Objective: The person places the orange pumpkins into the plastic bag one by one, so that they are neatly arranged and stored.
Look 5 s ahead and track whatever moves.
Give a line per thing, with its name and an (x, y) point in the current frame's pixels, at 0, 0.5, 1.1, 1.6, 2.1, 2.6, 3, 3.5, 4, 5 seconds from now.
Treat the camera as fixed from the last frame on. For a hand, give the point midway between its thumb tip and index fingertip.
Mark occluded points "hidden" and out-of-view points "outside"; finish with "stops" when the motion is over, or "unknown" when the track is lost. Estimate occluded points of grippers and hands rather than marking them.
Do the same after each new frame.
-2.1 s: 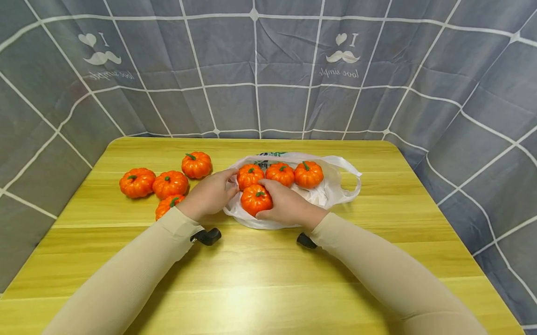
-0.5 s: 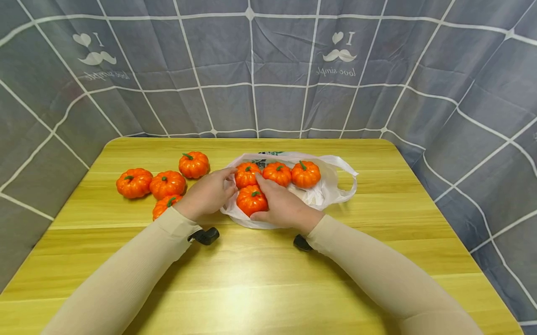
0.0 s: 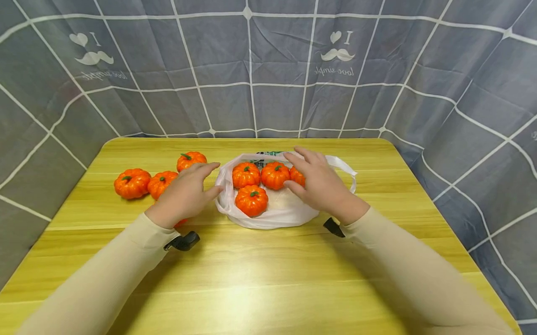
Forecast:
small orange pumpkin: (179, 221) (179, 221) (174, 213) (175, 211) (175, 211) (174, 211) (174, 210) (174, 211) (173, 200) (277, 178)
left hand: (218, 176) (185, 186) (169, 206) (173, 209) (173, 209) (172, 209) (173, 209) (173, 209) (172, 198) (275, 175)
right hand: (282, 169) (326, 163) (333, 166) (330, 166) (331, 165) stops

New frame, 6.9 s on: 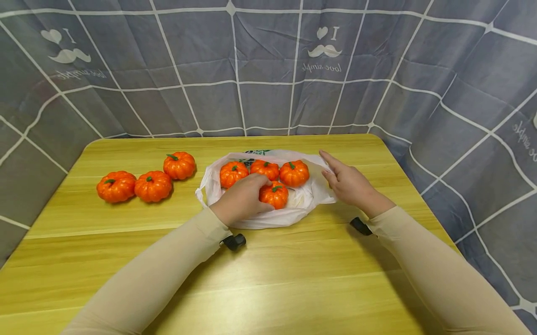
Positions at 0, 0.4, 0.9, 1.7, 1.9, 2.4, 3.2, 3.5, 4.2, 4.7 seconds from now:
left hand: (269, 197) (269, 197) (269, 195) (197, 161) (144, 155) (110, 174) (113, 179) stops

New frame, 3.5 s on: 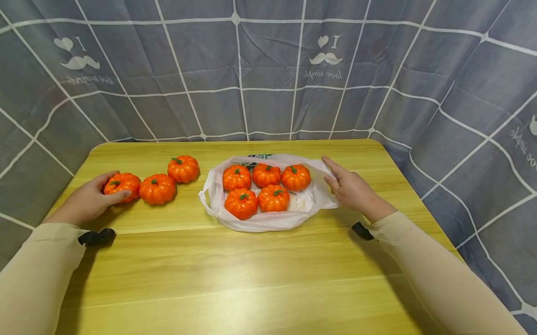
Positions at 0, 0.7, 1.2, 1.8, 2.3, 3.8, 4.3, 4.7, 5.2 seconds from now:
small orange pumpkin: (122, 187) (122, 187) (121, 187) (111, 167) (218, 160) (308, 195) (308, 198) stops
left hand: (119, 182) (119, 182) (118, 181) (108, 160) (218, 157) (308, 193) (307, 196) (306, 197) (302, 197)

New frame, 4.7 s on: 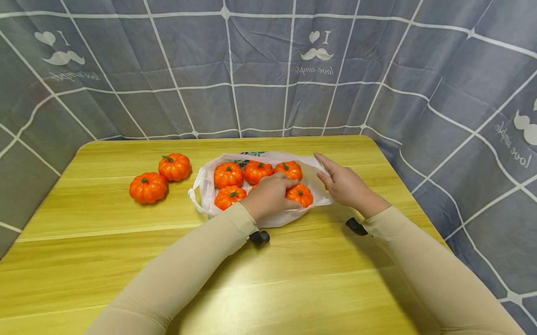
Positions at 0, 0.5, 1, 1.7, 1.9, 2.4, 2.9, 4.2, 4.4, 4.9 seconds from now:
left hand: (298, 194) (294, 194) (294, 197) (293, 194) (293, 191) (252, 170) (176, 167) (150, 187) stops

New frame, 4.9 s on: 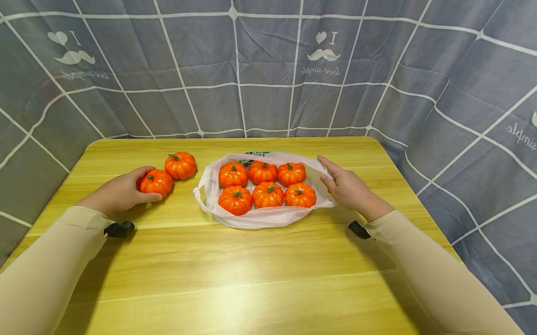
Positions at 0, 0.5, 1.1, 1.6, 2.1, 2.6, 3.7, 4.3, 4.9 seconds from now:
small orange pumpkin: (156, 183) (155, 184) (152, 176) (173, 167) (218, 167) (244, 174) stops
left hand: (156, 183) (155, 183) (153, 174) (175, 163) (219, 164) (244, 169) (250, 170) stops

